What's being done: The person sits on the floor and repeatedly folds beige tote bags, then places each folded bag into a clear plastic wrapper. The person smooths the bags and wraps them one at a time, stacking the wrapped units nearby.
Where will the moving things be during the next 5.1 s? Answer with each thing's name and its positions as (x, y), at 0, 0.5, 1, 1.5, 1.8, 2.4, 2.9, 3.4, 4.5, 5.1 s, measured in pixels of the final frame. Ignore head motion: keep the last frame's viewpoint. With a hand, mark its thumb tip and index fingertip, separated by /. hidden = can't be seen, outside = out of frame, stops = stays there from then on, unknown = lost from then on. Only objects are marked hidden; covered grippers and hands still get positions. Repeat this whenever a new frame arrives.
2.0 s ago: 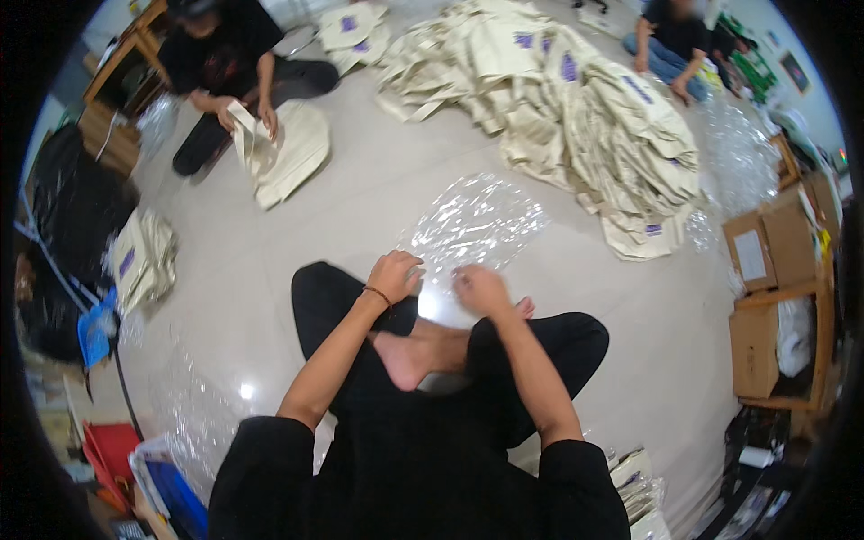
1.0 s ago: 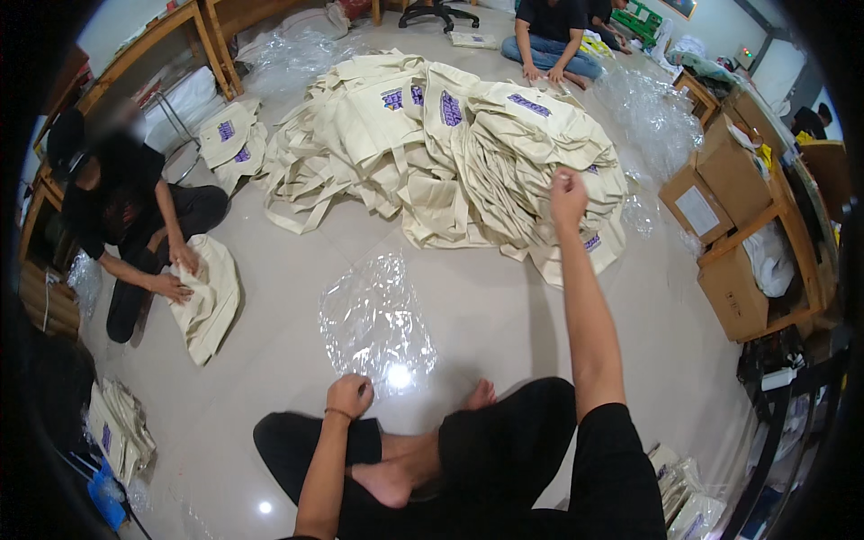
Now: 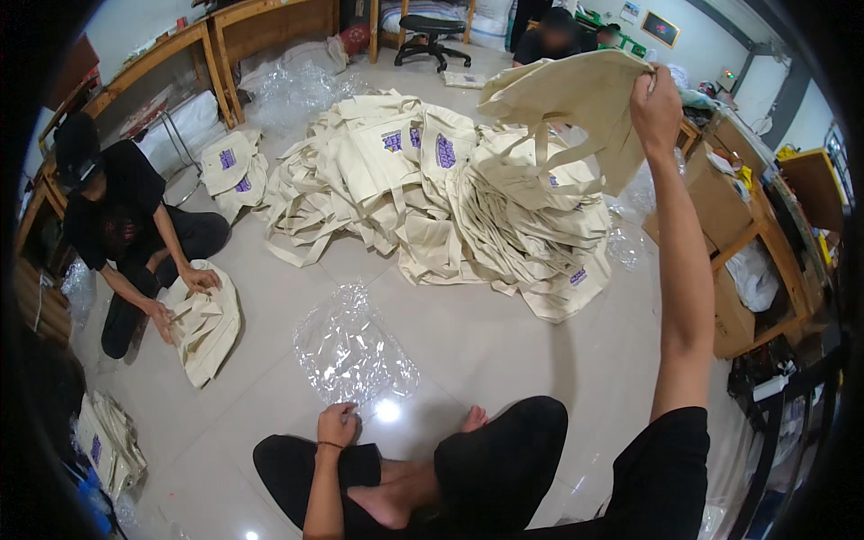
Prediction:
clear plastic wrapper: (352, 351) (352, 351) (352, 351) (357, 339) (350, 323) (335, 348) (278, 381) stops
beige tote bag with purple logo: (574, 101) (510, 347) (482, 405) (480, 414) (477, 401) (554, 316) (428, 415) (412, 410) (416, 358) (409, 363)
left hand: (353, 413)/(352, 404) (461, 425)/(477, 399) (464, 415)/(450, 382) (321, 392)/(291, 397) (311, 379)/(295, 373) (344, 406)/(331, 394) (365, 423)/(370, 408) (356, 419)/(347, 387) (390, 399)/(357, 385) (346, 362)/(336, 357)
right hand: (646, 74)/(651, 63) (650, 297)/(637, 292) (536, 431)/(569, 397) (520, 415)/(527, 403) (503, 402)/(515, 378) (608, 322)/(610, 283) (437, 455)/(437, 437) (493, 353)/(492, 346) (416, 410)/(418, 396) (433, 401)/(444, 404)

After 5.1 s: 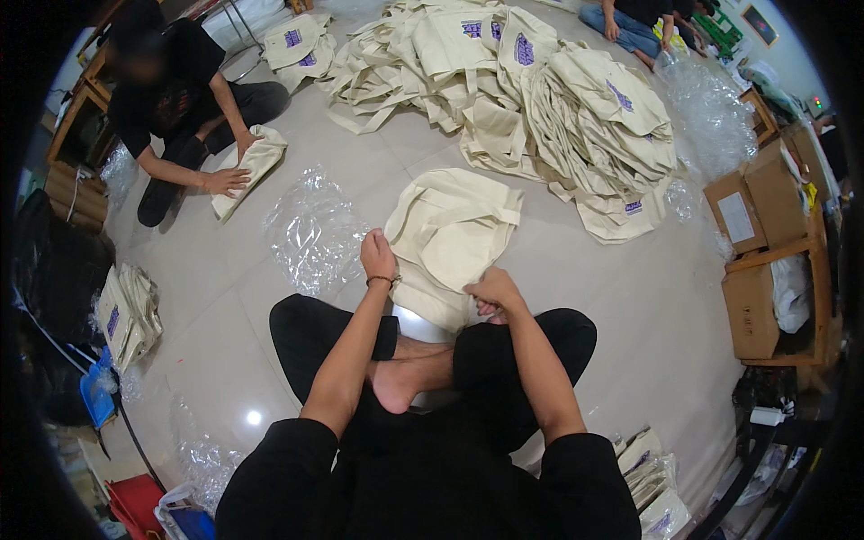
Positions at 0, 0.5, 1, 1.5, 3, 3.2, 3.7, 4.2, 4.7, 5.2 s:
beige tote bag with purple logo: (451, 243) (443, 255) (441, 251) (452, 247) (429, 239) (427, 237) (430, 237) (440, 244) (446, 258) (438, 254)
left hand: (387, 231)/(377, 227) (432, 271)/(412, 238) (447, 318)/(443, 299) (428, 299)/(416, 290) (398, 276)/(360, 272) (395, 269)/(360, 269) (422, 286)/(401, 257) (421, 305)/(410, 284) (423, 317)/(414, 304) (411, 296)/(383, 263)
right hand: (466, 287)/(476, 294) (529, 254)/(510, 229) (511, 261)/(511, 258) (505, 282)/(502, 272) (482, 261)/(485, 241) (478, 262)/(493, 243) (484, 252)/(496, 241) (489, 290)/(484, 275) (495, 300)/(491, 292) (498, 280)/(506, 237)

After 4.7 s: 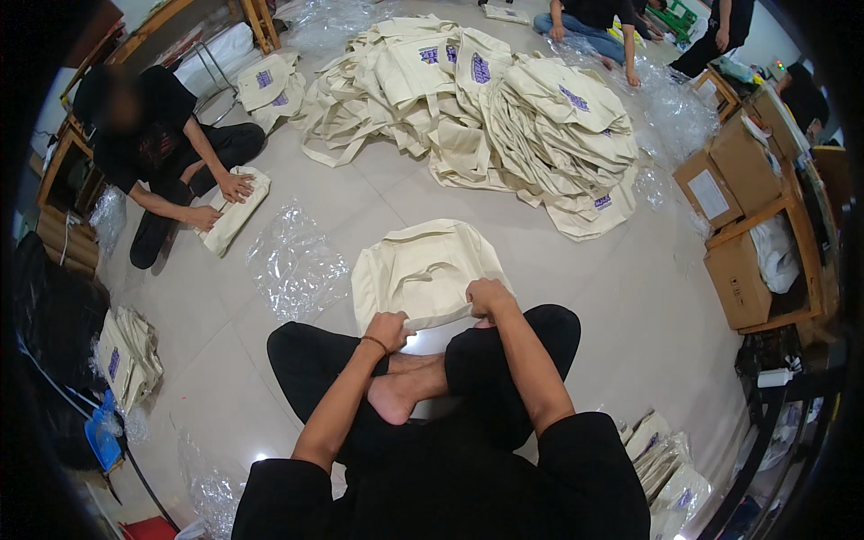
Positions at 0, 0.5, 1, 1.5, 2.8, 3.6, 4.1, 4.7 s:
beige tote bag with purple logo: (428, 275) (420, 272) (414, 265) (422, 262) (414, 268) (412, 266) (411, 274) (411, 277)
left hand: (413, 334)/(403, 322) (399, 315)/(369, 286) (391, 309)/(369, 277) (411, 307)/(397, 280) (380, 327)/(387, 317) (431, 336)/(436, 289) (391, 320)/(386, 308) (380, 308)/(372, 295)
right hand: (480, 310)/(476, 303) (480, 289)/(482, 248) (462, 286)/(471, 252) (457, 284)/(459, 260) (444, 300)/(452, 291) (426, 322)/(435, 314) (432, 318)/(438, 310) (437, 318)/(447, 302)

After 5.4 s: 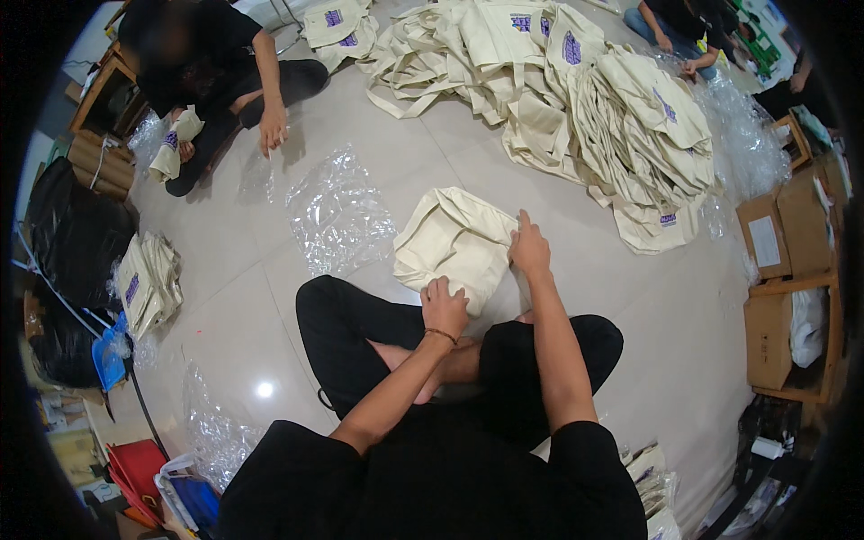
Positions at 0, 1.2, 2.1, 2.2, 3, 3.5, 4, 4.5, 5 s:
clear plastic wrapper: (339, 213) (339, 213) (361, 221) (361, 215) (405, 236) (418, 269) (500, 254) (556, 298) (567, 308)
beige tote bag with purple logo: (455, 247) (459, 245) (466, 268) (467, 263) (455, 312) (445, 319) (471, 302) (496, 239) (523, 252)
left hand: (471, 305)/(453, 292) (474, 299)/(462, 283) (381, 253)/(376, 249) (379, 247)/(375, 244) (420, 233)/(420, 229) (439, 221)/(433, 222) (463, 265)/(468, 255) (510, 355)/(529, 351) (487, 345)/(476, 274)
right hand: (510, 238)/(523, 221) (454, 274)/(483, 264) (460, 296)/(491, 271) (464, 294)/(492, 270) (461, 335)/(464, 313) (459, 349)/(475, 316) (466, 314)/(483, 292) (480, 285)/(487, 268) (519, 270)/(518, 252)

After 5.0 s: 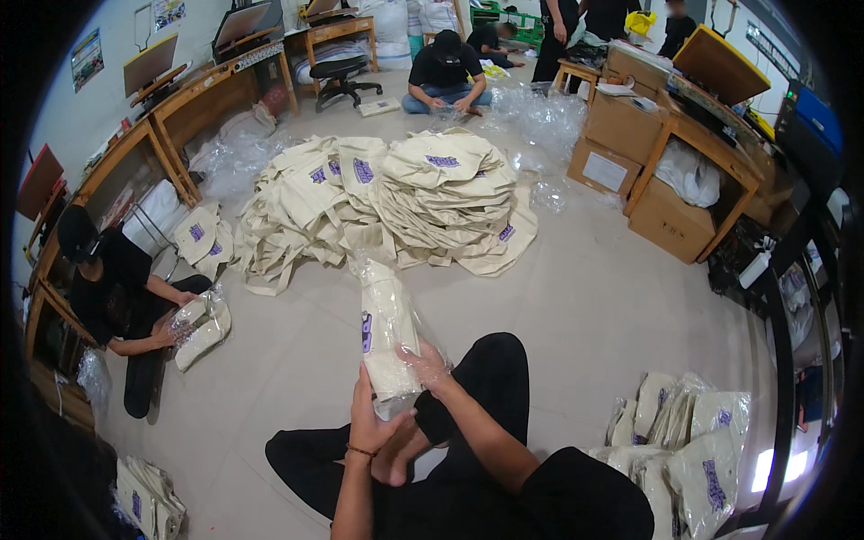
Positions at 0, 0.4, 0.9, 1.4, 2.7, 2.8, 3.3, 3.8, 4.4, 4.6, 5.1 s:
clear plastic wrapper: (394, 331) (421, 329) (422, 313) (384, 321) (377, 354) (375, 356) (374, 361) (379, 363) stops
beige tote bag with purple logo: (389, 331) (415, 317) (425, 299) (391, 312) (378, 350) (376, 352) (376, 360) (381, 366) stops
left hand: (408, 406)/(362, 362) (386, 401)/(386, 381) (384, 389)/(381, 382) (371, 386)/(366, 376) (382, 386)/(365, 383) (364, 370)/(351, 376) (369, 377)/(371, 388) (360, 365)/(355, 378) (359, 382)/(354, 388) (357, 386)/(354, 393) (352, 384)/(342, 389)
right hand: (397, 345)/(394, 336) (421, 331)/(415, 326) (435, 316)/(427, 311) (398, 332)/(406, 316) (386, 349)/(394, 319) (381, 351)/(390, 320) (387, 353)/(388, 322) (385, 356)/(388, 321) (371, 363)/(387, 328) (371, 363)/(388, 332) (382, 342)/(385, 326)

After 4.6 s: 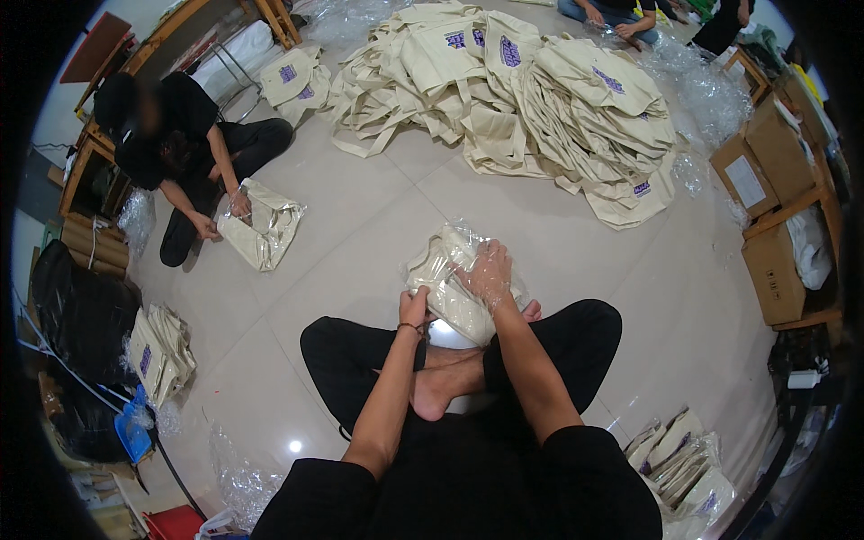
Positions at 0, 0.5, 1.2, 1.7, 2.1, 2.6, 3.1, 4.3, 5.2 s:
clear plastic wrapper: (464, 281) (462, 279) (473, 274) (467, 271) (465, 268) (450, 262) (450, 265) (453, 255) (457, 228)
beige tote bag with purple logo: (462, 283) (461, 280) (473, 274) (467, 271) (465, 268) (452, 260) (451, 260) (452, 252) (455, 221)
left hand: (426, 286)/(419, 290) (421, 281)/(407, 280) (412, 272)/(409, 282) (404, 253)/(406, 259) (399, 257)/(401, 263) (375, 231)/(378, 240) (430, 278)/(396, 265) (428, 306)/(406, 283) (418, 277)/(411, 279)
right hand: (452, 267)/(483, 239) (474, 248)/(482, 231) (465, 257)/(476, 228) (453, 251)/(476, 225) (456, 249)/(475, 220) (452, 295)/(458, 252) (443, 300)/(461, 252) (505, 291)/(517, 287) (510, 271)/(518, 270)

